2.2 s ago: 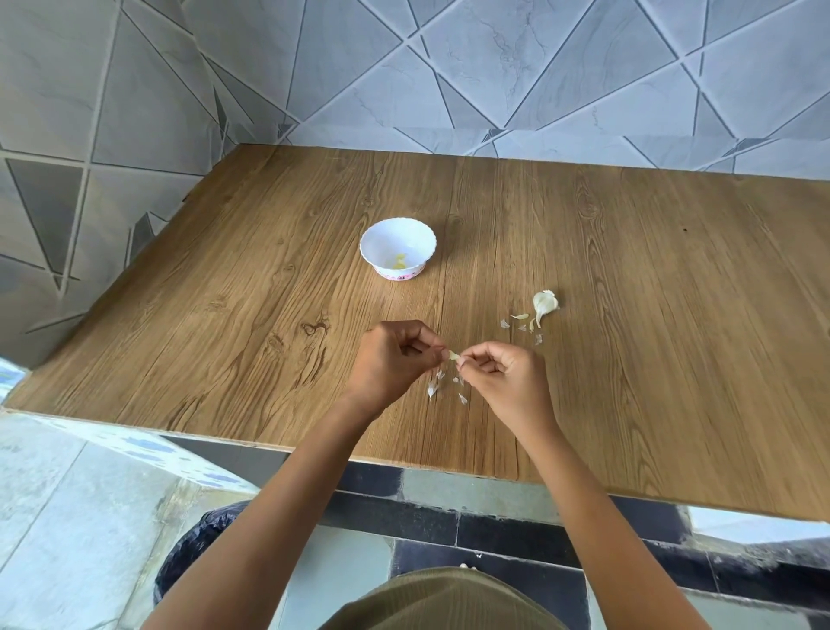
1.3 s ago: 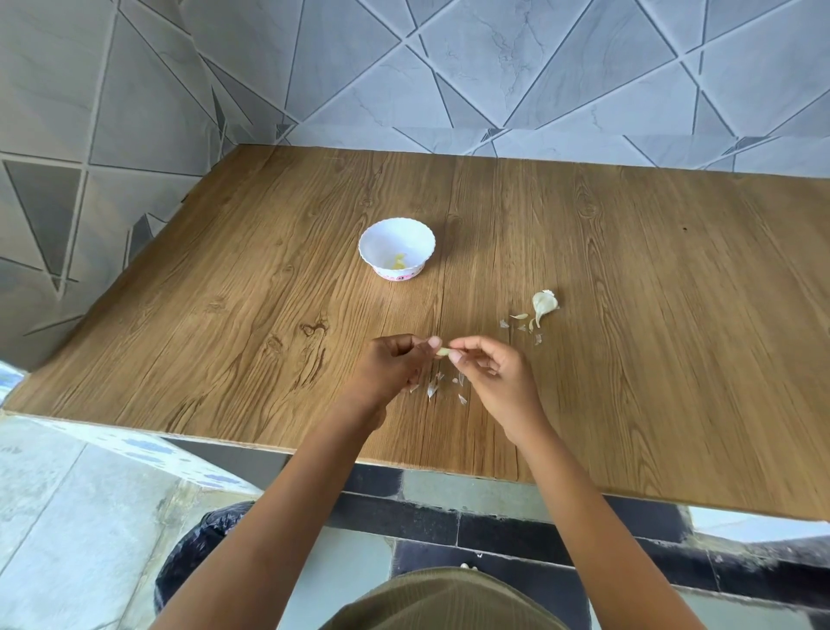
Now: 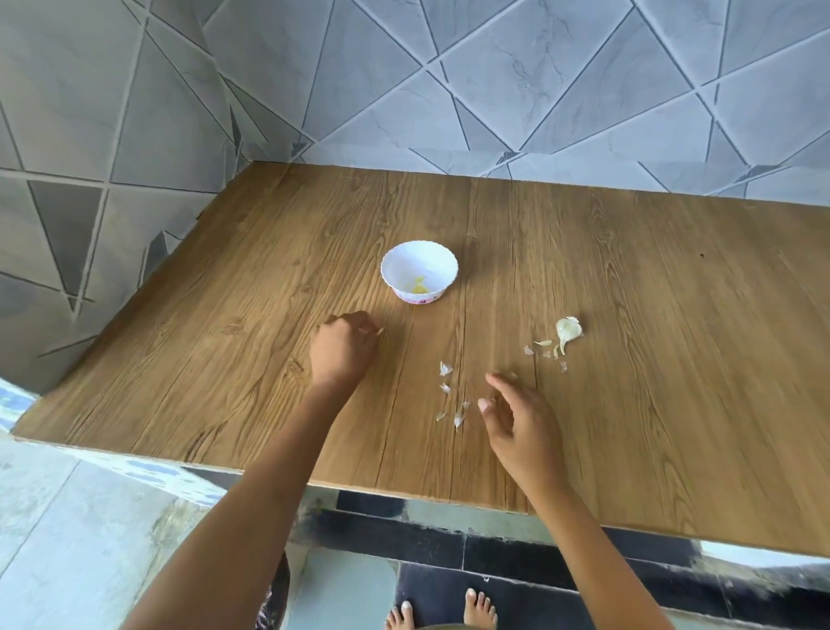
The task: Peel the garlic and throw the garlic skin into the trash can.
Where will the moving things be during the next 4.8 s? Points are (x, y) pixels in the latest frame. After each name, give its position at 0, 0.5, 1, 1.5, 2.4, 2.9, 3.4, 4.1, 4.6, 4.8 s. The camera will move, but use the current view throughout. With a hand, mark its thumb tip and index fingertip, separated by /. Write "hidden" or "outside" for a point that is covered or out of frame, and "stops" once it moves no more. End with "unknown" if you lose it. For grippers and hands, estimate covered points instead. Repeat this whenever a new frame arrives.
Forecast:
larger bunch of garlic skins: (451, 403) (458, 406) (460, 407) (481, 403) (536, 407) (601, 434) (619, 435) (602, 429) (575, 423) (569, 422)
left hand: (373, 335)/(375, 333) (418, 371)/(447, 356) (441, 404)/(450, 399) (480, 416)/(507, 399) (544, 399)/(558, 398) (506, 351)/(533, 342) (528, 360)/(553, 362) (512, 394)/(534, 397) (495, 421)/(506, 421) (503, 400)/(508, 396)
right hand: (481, 406)/(486, 379) (502, 408)/(510, 380) (549, 387)/(542, 367) (575, 380)/(549, 361) (539, 376)/(518, 355) (625, 392)/(602, 367) (662, 381)/(624, 362) (639, 384)/(614, 360) (597, 379)/(572, 359) (590, 381)/(564, 360)

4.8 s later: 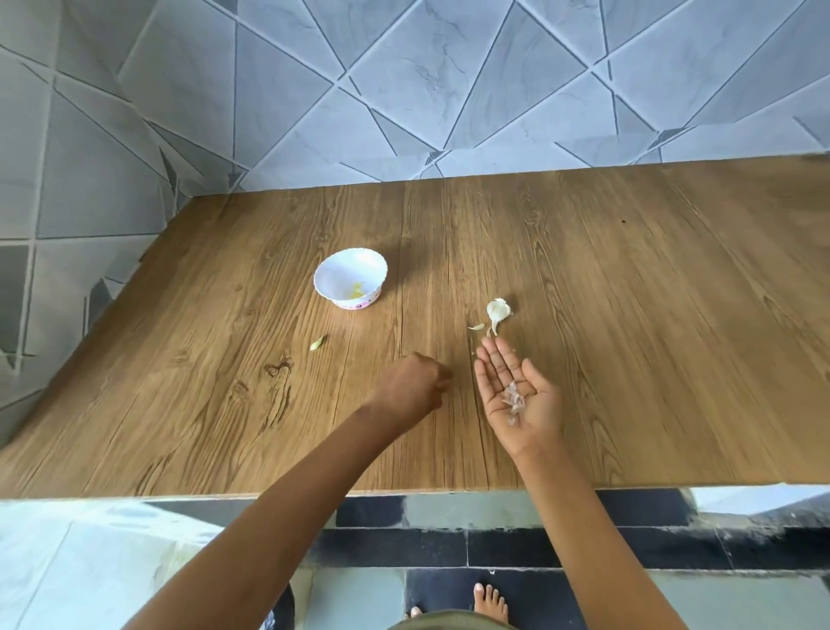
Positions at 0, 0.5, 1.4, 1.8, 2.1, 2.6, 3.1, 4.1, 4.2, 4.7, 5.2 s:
larger bunch of garlic skins: (514, 399) (516, 395) (575, 401) (531, 381) (517, 371) (559, 385) (566, 388) (536, 382) (531, 381) (514, 382) (534, 395)
left hand: (440, 387)/(445, 383) (517, 369)/(522, 363) (515, 330)/(514, 334) (532, 339)/(532, 342) (504, 348)/(517, 348) (449, 340)/(477, 338) (482, 356)/(517, 361) (529, 362)/(541, 356) (517, 355)/(535, 357) (432, 399)/(435, 397) (454, 365)/(449, 366)
right hand: (514, 356)/(485, 340) (516, 352)/(511, 349) (583, 360)/(562, 339) (532, 343)/(515, 324) (518, 339)/(509, 323) (564, 348)/(543, 327) (573, 348)/(551, 327) (538, 340)/(526, 326) (536, 338)/(519, 323) (516, 341)/(492, 321) (538, 352)/(515, 331)

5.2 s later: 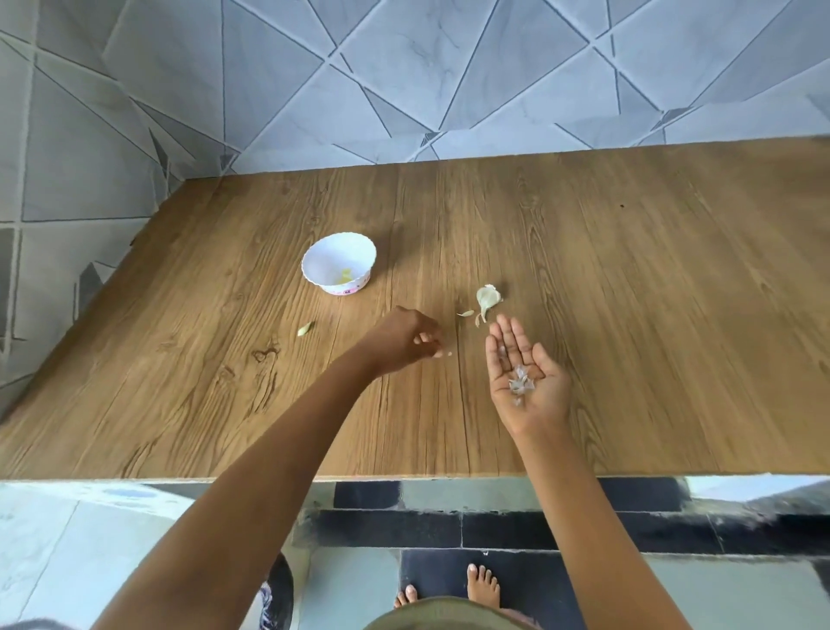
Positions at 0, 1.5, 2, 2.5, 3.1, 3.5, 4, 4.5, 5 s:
larger bunch of garlic skins: (520, 383) (513, 382) (483, 371) (409, 371) (120, 568) (130, 596) hidden hidden hidden
left hand: (441, 352)/(436, 353) (445, 337)/(447, 342) (455, 338)/(472, 343) (375, 357)/(389, 349) outside/(19, 626) outside (193, 593)/(193, 577) (170, 606)/(176, 602) (196, 621)/(193, 621)
right hand: (525, 340)/(502, 318) (521, 340)/(499, 318) (489, 330)/(469, 310) (400, 336)/(371, 320) (100, 532)/(31, 566) (116, 575)/(86, 594) (213, 554)/(213, 579) (187, 598)/(190, 607) (185, 572)/(196, 580)

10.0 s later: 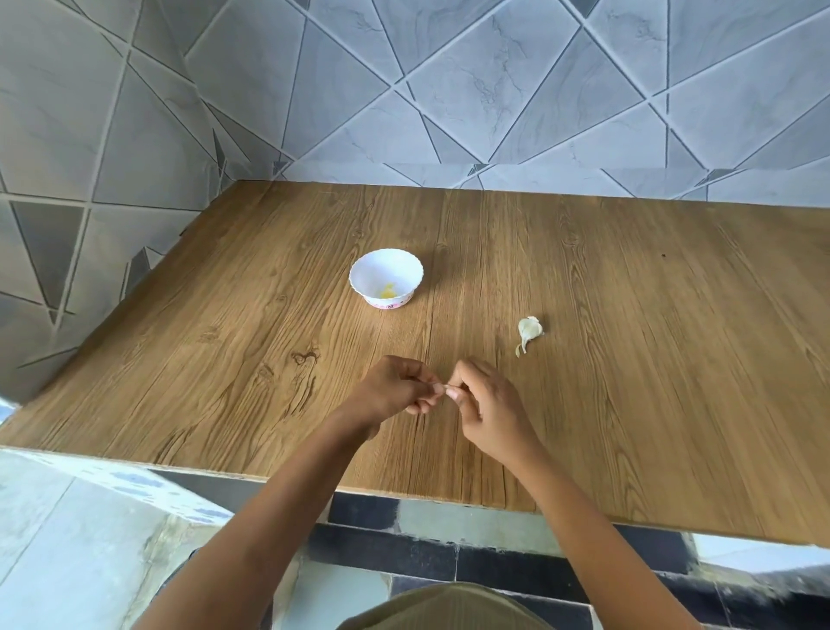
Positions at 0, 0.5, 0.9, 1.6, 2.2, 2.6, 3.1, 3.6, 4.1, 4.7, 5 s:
small thin garlic clove: (445, 388) (447, 382) (452, 384) (454, 383) (451, 386) (454, 385) (450, 389) (442, 385) (439, 382) (448, 380) (430, 372)
left hand: (440, 390)/(441, 394) (446, 378)/(448, 377) (445, 382)/(443, 386) (429, 388)/(426, 389) (442, 383)/(448, 389) (443, 384)/(449, 380) (442, 387)/(445, 387) (435, 388)/(437, 384) (432, 377)/(436, 388) (437, 383)/(446, 383) (425, 371)/(427, 372)
right hand: (460, 388)/(459, 393) (446, 389)/(439, 387) (459, 382)/(463, 393) (456, 389)/(453, 388) (454, 393)/(446, 396) (457, 389)/(447, 393) (455, 392)/(446, 390) (443, 397)/(446, 386) (442, 384)/(440, 386) (449, 377)/(443, 397) (461, 380)/(447, 391)

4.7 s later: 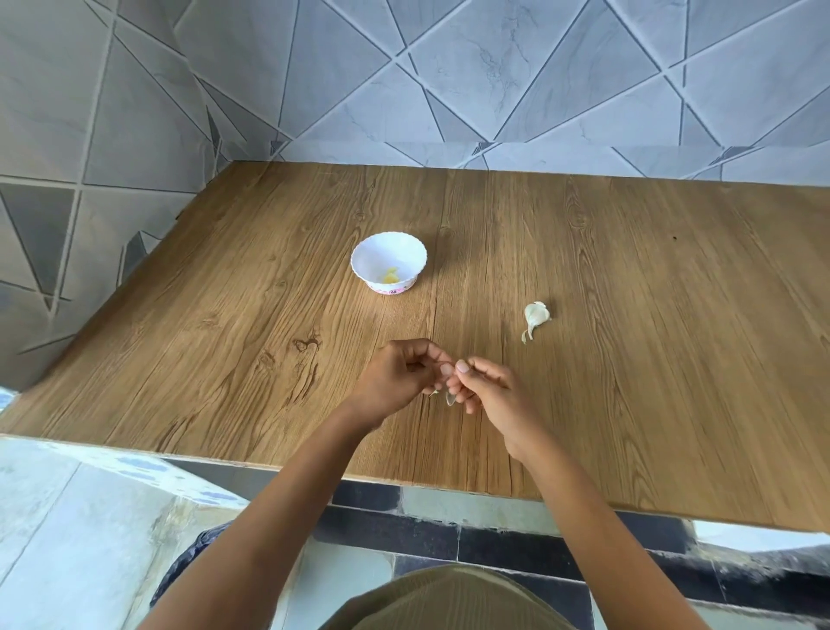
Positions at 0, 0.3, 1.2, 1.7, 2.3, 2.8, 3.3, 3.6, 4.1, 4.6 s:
small thin garlic clove: (453, 368) (435, 359) (375, 336) (375, 336) (375, 336) (375, 336) (375, 336) (375, 336) hidden hidden
small pinch of garlic skins: (450, 399) (450, 399) (447, 395) (463, 374) (511, 401) (516, 396) (400, 420) (189, 555) (101, 588) hidden
left hand: (442, 370)/(450, 371) (430, 358)/(431, 359) (452, 390)/(452, 385) (450, 379)/(463, 377) (505, 386)/(507, 381) (440, 347)/(450, 343) (300, 418)/(296, 404) outside/(55, 619) outside (183, 610)/(185, 600)
right hand: (454, 365)/(448, 385) (466, 367)/(452, 378) (480, 387)/(485, 365) (507, 357)/(489, 343) (500, 359)/(485, 352) (520, 348)/(490, 333) (384, 359)/(347, 362) (167, 492)/(115, 519) (112, 557)/(68, 581) (208, 554)/(214, 565)

